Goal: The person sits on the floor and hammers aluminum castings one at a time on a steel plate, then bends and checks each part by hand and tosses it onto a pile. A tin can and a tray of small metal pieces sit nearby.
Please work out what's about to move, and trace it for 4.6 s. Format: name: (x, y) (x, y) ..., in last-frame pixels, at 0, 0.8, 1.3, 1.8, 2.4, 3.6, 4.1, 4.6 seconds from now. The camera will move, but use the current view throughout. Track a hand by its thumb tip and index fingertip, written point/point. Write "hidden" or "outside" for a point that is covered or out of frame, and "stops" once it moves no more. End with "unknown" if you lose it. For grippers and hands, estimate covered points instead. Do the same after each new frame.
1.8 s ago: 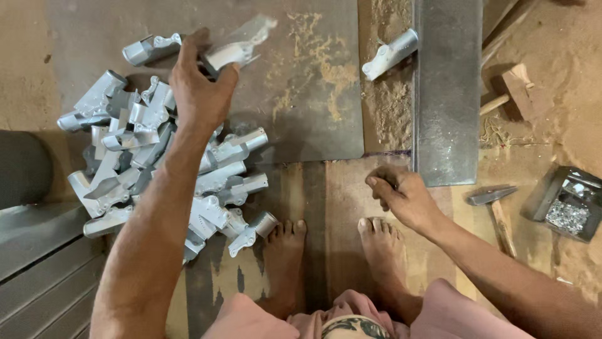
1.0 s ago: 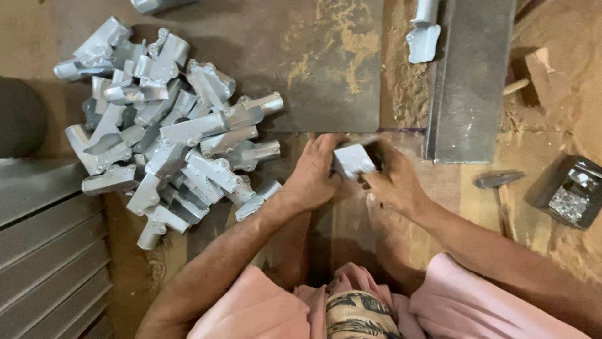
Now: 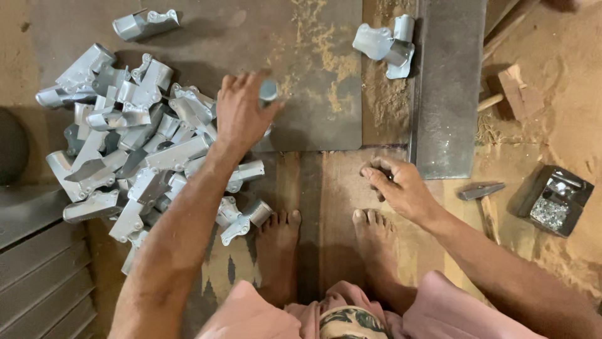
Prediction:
silver metal bracket: (267, 90) (344, 171) (332, 176) (291, 54) stops
silver metal bracket: (179, 153) (179, 153) (179, 153) (224, 181) (297, 226) (331, 181) (369, 32) hidden
silver metal bracket: (213, 162) (213, 162) (213, 162) (213, 162) (213, 162) (213, 162) (212, 147) (210, 129)
left hand: (278, 111)/(267, 81) (337, 190)/(335, 161) (343, 198)/(340, 170) (215, 159)/(202, 130) (320, 174)/(335, 191) (335, 210)/(340, 169) (238, 159)/(234, 143) (210, 128)/(206, 105)
right hand: (365, 171)/(364, 175) (360, 182)/(362, 166) (357, 180)/(358, 188) (363, 160)/(355, 167) (326, 222)/(310, 207) (350, 191)/(358, 204) (365, 168)/(362, 176) (348, 188)/(348, 174)

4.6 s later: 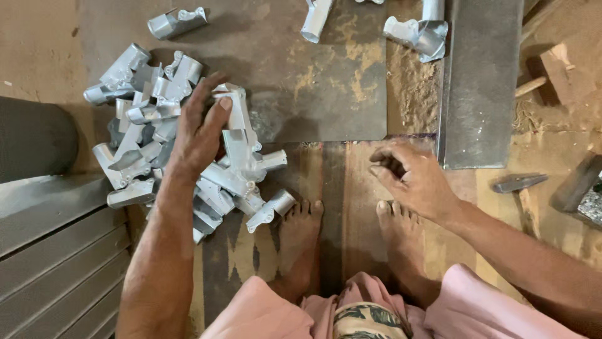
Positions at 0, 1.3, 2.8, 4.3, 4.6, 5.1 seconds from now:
silver metal bracket: (235, 111) (381, 190) (348, 157) outside hidden hidden
silver metal bracket: (240, 155) (240, 155) (240, 155) hidden (292, 142) (342, 164)
left hand: (234, 110)/(231, 90) (371, 212)/(374, 162) (362, 200)/(360, 171) (236, 176)/(240, 164) (307, 179)/(299, 147) (357, 199)/(363, 179)
right hand: (372, 170)/(373, 156) (379, 204)/(377, 198) (359, 180)/(369, 169) (395, 146)/(385, 152) (362, 177)/(366, 157) (353, 183)/(361, 173)

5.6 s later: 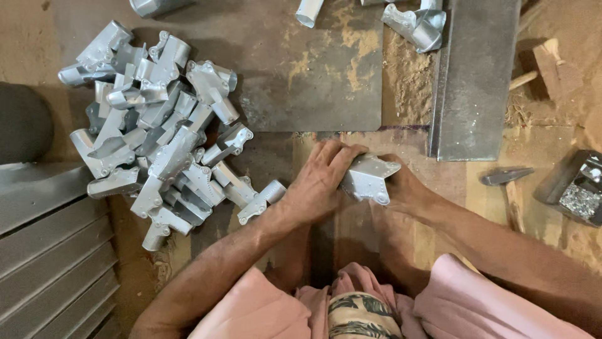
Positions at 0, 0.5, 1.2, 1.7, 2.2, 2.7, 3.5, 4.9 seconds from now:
silver metal bracket: (369, 177) (417, 34) stops
silver metal bracket: (213, 94) (213, 89) (267, 67) (280, 44) (311, 98) (344, 158) (356, 173) hidden
silver metal bracket: (262, 202) (262, 202) (262, 202) (262, 202) (262, 202) (262, 202) (262, 202) (331, 174)
left hand: (349, 192)/(362, 148) (270, 110)/(251, 84) (243, 92)/(214, 67) (293, 68)/(265, 48) (323, 121)/(308, 101) (365, 193)/(368, 166) (352, 196)/(361, 152) (299, 162)/(350, 154)
right hand: (359, 191)/(366, 167) (430, 104)/(409, 106) (394, 160)/(393, 166) (405, 167)/(403, 169) (401, 161)/(403, 163) (351, 184)/(363, 169) (370, 184)/(368, 184) (349, 193)/(348, 174)

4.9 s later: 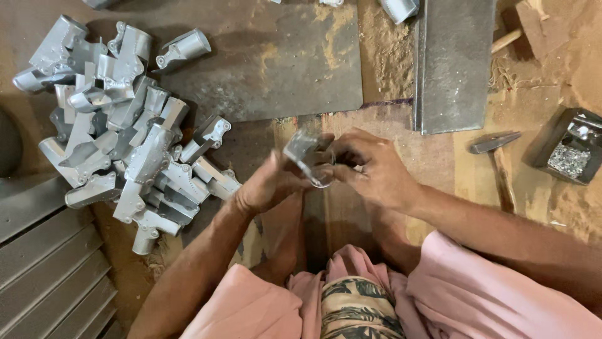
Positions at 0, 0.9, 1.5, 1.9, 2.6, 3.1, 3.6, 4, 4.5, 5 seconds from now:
silver metal bracket: (309, 156) (337, 141) (348, 60) stops
silver metal bracket: (149, 153) (149, 153) (142, 138) (275, 171) (320, 161) (342, 163) outside outside hidden hidden
silver metal bracket: (171, 115) (171, 115) (171, 115) (171, 115) (171, 115) (171, 115) (148, 97) (122, 76) (315, 138) (346, 157)
left hand: (274, 148)/(329, 134) (332, 176)/(333, 132) (154, 149)/(130, 132) (270, 144)/(292, 147) (328, 190)/(323, 160) (330, 187)/(334, 145) (194, 108)/(192, 85) (155, 82)/(117, 54) (338, 177)/(339, 148) (327, 168)/(333, 130)
right hand: (332, 174)/(328, 155) (348, 151)/(353, 159) (354, 141)/(350, 144) (320, 185)/(306, 159) (338, 167)/(336, 150) (357, 172)/(352, 169) (377, 82)/(363, 94) (366, 129)/(363, 132) (332, 159)/(340, 140) (353, 155)/(348, 146)

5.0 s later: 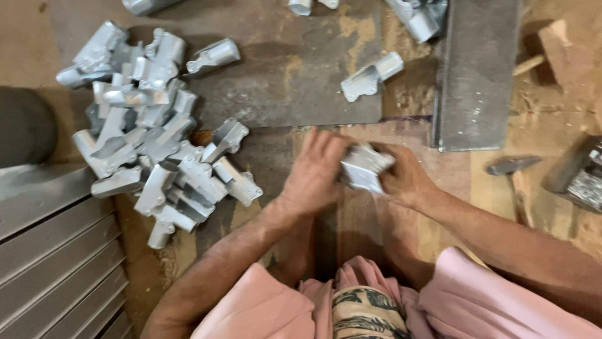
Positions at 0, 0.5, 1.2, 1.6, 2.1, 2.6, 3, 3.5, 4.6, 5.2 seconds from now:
silver metal bracket: (365, 168) (343, 155) (348, 3) stops
silver metal bracket: (226, 140) (226, 140) (234, 149) (302, 146) (344, 167) (353, 174) outside stops
silver metal bracket: (237, 181) (237, 181) (237, 181) (237, 181) (237, 181) (237, 181) (237, 181) (262, 106) (370, 171) (359, 7)
left hand: (344, 178)/(353, 141) (358, 183)/(357, 140) (233, 171)/(225, 143) (328, 174)/(317, 142) (340, 185)/(335, 149) (356, 193)/(350, 156) (262, 160)/(233, 145) (250, 144)/(246, 119) (338, 182)/(347, 152) (285, 87)/(285, 48)
right hand: (370, 167)/(366, 158) (365, 159)/(365, 168) (375, 152)/(372, 152) (338, 176)/(343, 147) (350, 179)/(353, 159) (365, 177)/(362, 188) (392, 120)/(381, 113) (358, 161)/(354, 158) (369, 189)/(366, 163) (415, 100)/(398, 102)

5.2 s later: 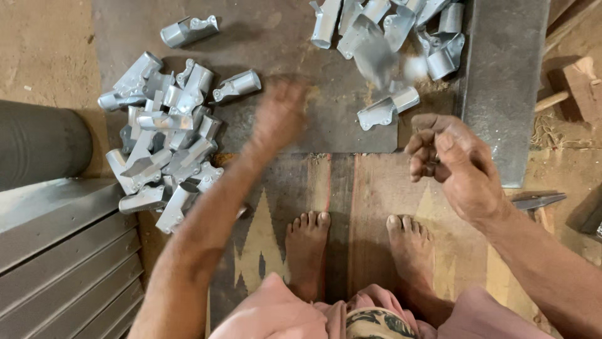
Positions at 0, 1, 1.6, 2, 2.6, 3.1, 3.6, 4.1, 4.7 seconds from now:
silver metal bracket: (207, 175) (372, 166) (400, 202) (371, 174) (385, 105) (399, 39) stops
silver metal bracket: (222, 201) (222, 201) (222, 201) (222, 201) (221, 196) (311, 199) (353, 204) (385, 205) (368, 63)
left hand: (304, 116)/(306, 81) (385, 211)/(386, 180) (363, 199)/(380, 173) (374, 208)/(368, 163) (241, 206)/(200, 193) (323, 228)/(328, 208) (354, 218)/(346, 179) (361, 223)/(363, 183) (204, 152)/(195, 127)
right hand: (433, 144)/(416, 144) (378, 192)/(391, 172) (398, 213)/(389, 194) (393, 184)/(389, 197) (377, 196)/(375, 192) (346, 222)/(348, 197) (367, 210)/(366, 191) (385, 209)/(381, 214) (392, 179)/(386, 179)

